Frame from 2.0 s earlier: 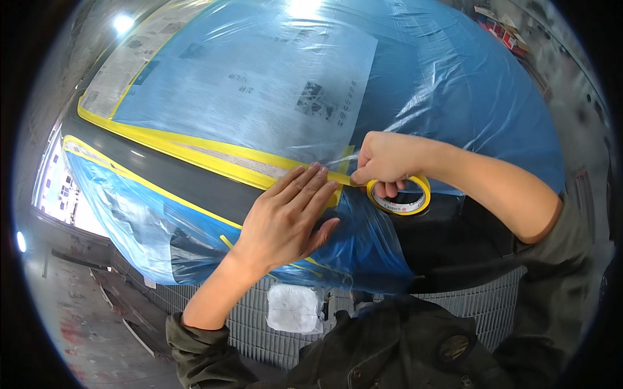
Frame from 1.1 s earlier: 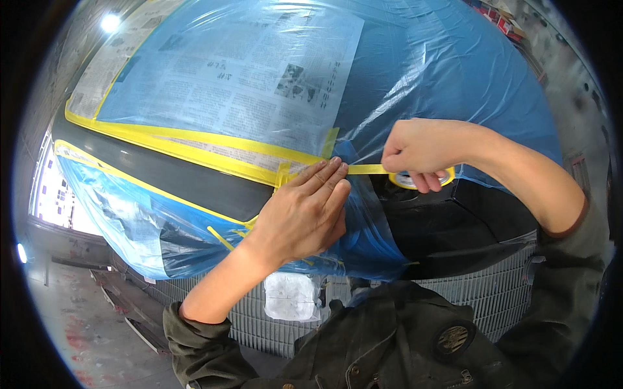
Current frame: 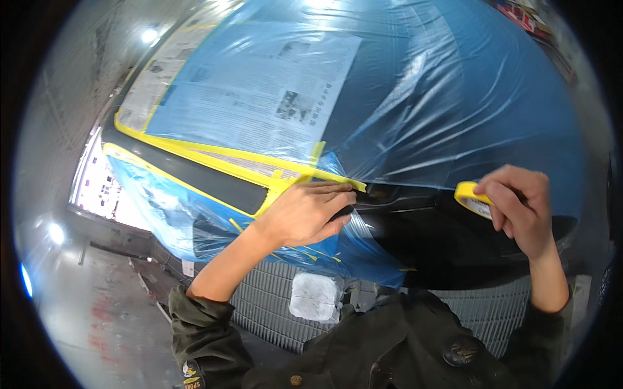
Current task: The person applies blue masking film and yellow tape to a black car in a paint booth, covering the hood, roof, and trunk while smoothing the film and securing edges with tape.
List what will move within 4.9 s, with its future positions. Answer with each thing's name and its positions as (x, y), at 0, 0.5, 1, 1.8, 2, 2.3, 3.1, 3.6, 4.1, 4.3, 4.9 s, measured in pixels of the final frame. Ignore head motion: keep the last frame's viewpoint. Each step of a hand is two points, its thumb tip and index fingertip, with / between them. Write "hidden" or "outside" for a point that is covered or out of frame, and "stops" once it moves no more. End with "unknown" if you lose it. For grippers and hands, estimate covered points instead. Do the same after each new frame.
yellow masking tape roll: (475, 199) (502, 232) (516, 285) (566, 279) (566, 244) (567, 245) (561, 247) (555, 249) (582, 238) (594, 222) (593, 158)
large blue plastic film sheet: (458, 102) (458, 102) (458, 102) (458, 102) (458, 102) (458, 102) (479, 115) (463, 111) (446, 123) stops
left hand: (343, 219)/(349, 198) (244, 169)/(235, 161) (460, 263)/(455, 253) (566, 271)/(567, 267) (572, 252)/(571, 235) (566, 259)/(560, 254) (559, 227)/(553, 247) (559, 227)/(552, 246) (548, 238)/(547, 252) (548, 236)/(547, 243) (592, 155)/(589, 157)
right hand: (493, 184)/(481, 197) (518, 215)/(507, 228) (526, 282)/(512, 274) (564, 272)/(557, 275) (567, 241)/(563, 248) (565, 220)/(560, 234) (557, 231)/(557, 240) (550, 232)/(554, 236) (581, 223)/(578, 227) (593, 209)/(590, 212) (595, 155)/(588, 146)

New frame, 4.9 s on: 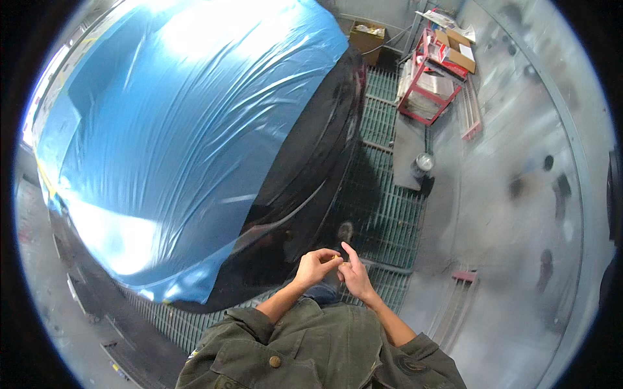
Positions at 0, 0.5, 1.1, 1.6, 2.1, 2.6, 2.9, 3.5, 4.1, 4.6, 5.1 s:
yellow masking tape roll: (340, 265) (379, 161) (373, 80) (366, 60) (346, 52) hidden hidden hidden (364, 71) (397, 76) (392, 60)
large blue plastic film sheet: (185, 141) (185, 141) (185, 141) (185, 141) (269, 37) (271, 35) (254, 27) (241, 28) (161, 122) stops
left hand: (339, 260)/(337, 257) (375, 149)/(374, 148) (368, 84)/(362, 82) (367, 73)/(364, 74) (369, 63)/(366, 65) (364, 54)/(358, 48) (353, 64)/(349, 59) (354, 68)/(349, 62) (353, 71)/(349, 63) (354, 77)/(349, 71) (357, 65)/(350, 62)
right hand: (342, 264)/(344, 244) (377, 158)/(373, 163) (370, 76)/(372, 83) (357, 54)/(360, 61) (341, 49)/(345, 53) (344, 56)/(350, 62) (350, 56)/(349, 60) (353, 60)/(353, 64) (354, 67)/(356, 71) (391, 73)/(393, 74) (385, 57)/(387, 58)

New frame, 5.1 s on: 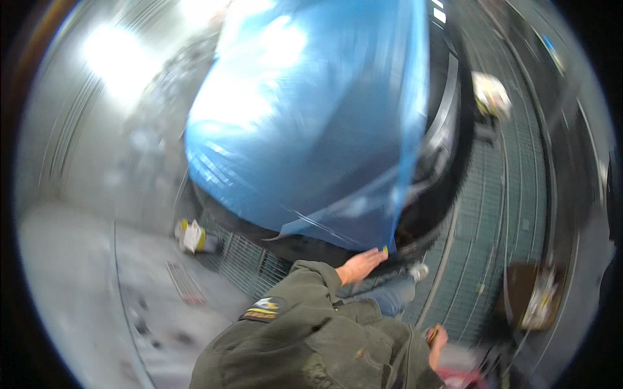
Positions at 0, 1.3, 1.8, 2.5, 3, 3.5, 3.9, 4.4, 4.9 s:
yellow masking tape roll: (430, 336) (552, 193) (558, 131) (554, 73) (529, 48) (517, 56) (505, 46) (501, 46) (486, 32)
large blue plastic film sheet: (311, 122) (311, 122) (311, 122) (311, 122) (311, 122) (311, 122) (311, 122) (338, 40) (352, 36)
left hand: (371, 267)/(383, 257) (502, 107)/(496, 105) (560, 127)/(548, 130) (555, 75)/(551, 70) (536, 49)/(526, 48) (524, 54)/(514, 54) (427, 5)/(416, 13) (419, 8)/(420, 12) (428, 17)/(431, 21)
right hand: (441, 325)/(435, 328) (555, 181)/(551, 175) (562, 135)/(559, 128) (547, 75)/(545, 74) (527, 57)/(525, 60) (521, 59)/(517, 63) (502, 39)/(499, 42) (496, 40)/(493, 44) (482, 26)/(474, 25)

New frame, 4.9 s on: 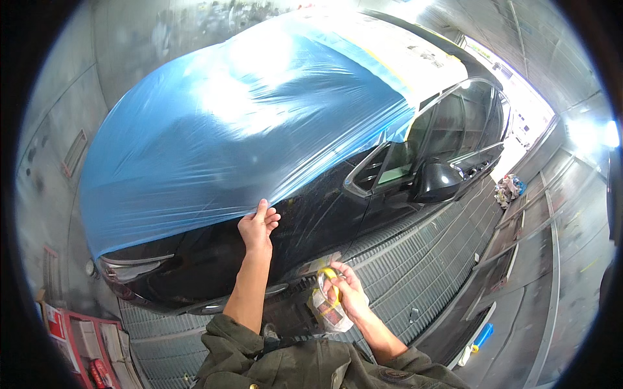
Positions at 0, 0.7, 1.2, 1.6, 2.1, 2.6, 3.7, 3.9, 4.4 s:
yellow masking tape roll: (328, 287) (308, 256) (298, 263) (289, 258) (285, 258) (285, 259) (275, 262) (270, 263) (290, 307)
left hand: (263, 199)/(267, 205) (309, 264)/(305, 243) (291, 261)/(291, 259) (283, 261)/(281, 258) (250, 196)/(247, 197) (253, 201)/(249, 197) (266, 230)/(250, 185) (264, 233)/(248, 189) (269, 238)/(251, 193)
right hand: (333, 277)/(331, 265) (314, 270)/(322, 235) (299, 275)/(306, 242) (285, 266)/(287, 238) (276, 235)/(270, 243) (277, 235)/(272, 244) (269, 237)/(262, 244) (268, 239)/(260, 248) (292, 289)/(285, 293)

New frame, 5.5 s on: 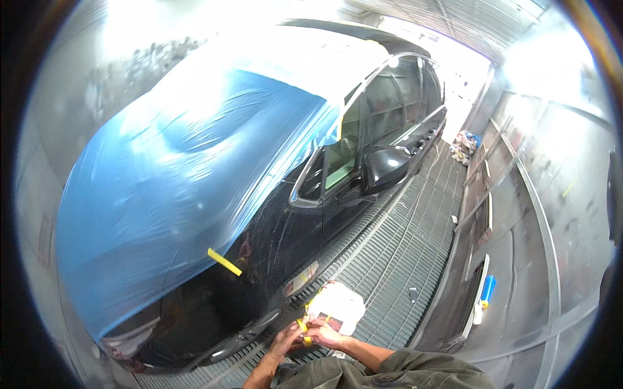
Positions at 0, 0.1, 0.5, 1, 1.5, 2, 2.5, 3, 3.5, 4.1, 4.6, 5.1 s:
yellow masking tape roll: (305, 332) (307, 334) (337, 348) (370, 351) (471, 321) (475, 312) (436, 317) (389, 328) (298, 329) (114, 321) (78, 302) (85, 258)
blue masking film roll with yellow taped edge: (488, 290) (488, 290) (488, 290) (488, 290) (488, 290) (492, 279) (398, 311) (333, 347) (251, 380) (116, 366) (82, 346) (105, 299)
left hand: (298, 328)/(303, 325) (306, 335)/(305, 325) (334, 359)/(343, 334) (377, 347)/(391, 327) (391, 329)/(385, 319) (405, 326)/(397, 318) (365, 341)/(349, 325) (349, 352)/(323, 331) (257, 335)/(246, 322) (110, 336)/(114, 333) (83, 334)/(84, 336) (92, 335)/(95, 334)
right hand: (303, 331)/(302, 325) (310, 332)/(309, 328) (326, 349)/(321, 350) (348, 340)/(342, 336) (474, 309)/(471, 309) (488, 299)/(479, 294) (411, 309)/(411, 302) (345, 343)/(338, 327) (263, 344)/(264, 330) (120, 347)/(120, 332) (84, 330)/(90, 321) (93, 279)/(82, 282)

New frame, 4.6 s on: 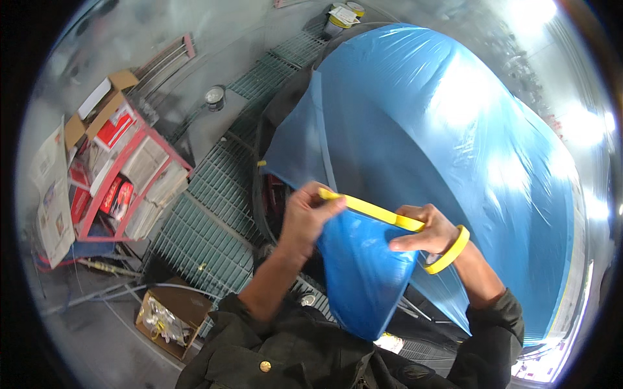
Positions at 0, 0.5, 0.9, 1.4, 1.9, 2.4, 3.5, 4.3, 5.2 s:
yellow masking tape roll: (446, 250) (464, 200) (434, 177) (457, 199) (468, 190) (489, 196) (514, 254) (535, 281) (554, 297)
blue masking film roll with yellow taped edge: (382, 277) (408, 228) (368, 215) (406, 233) (429, 208) (451, 205) (491, 277) (513, 298) (528, 309)
left hand: (338, 197)/(332, 194) (263, 121)/(264, 121) (269, 107)/(268, 110) (261, 129)/(249, 127) (294, 128)/(282, 124) (357, 150)/(346, 121) (461, 235)/(463, 201) (480, 270)/(492, 242) (497, 289)/(505, 261)
right hand: (389, 246)/(393, 235) (426, 198)/(418, 178) (403, 155)/(406, 163) (416, 180)/(415, 168) (427, 182)/(424, 174) (450, 200)/(448, 180) (499, 241)/(495, 243) (522, 268)/(521, 270) (542, 282)/(542, 287)

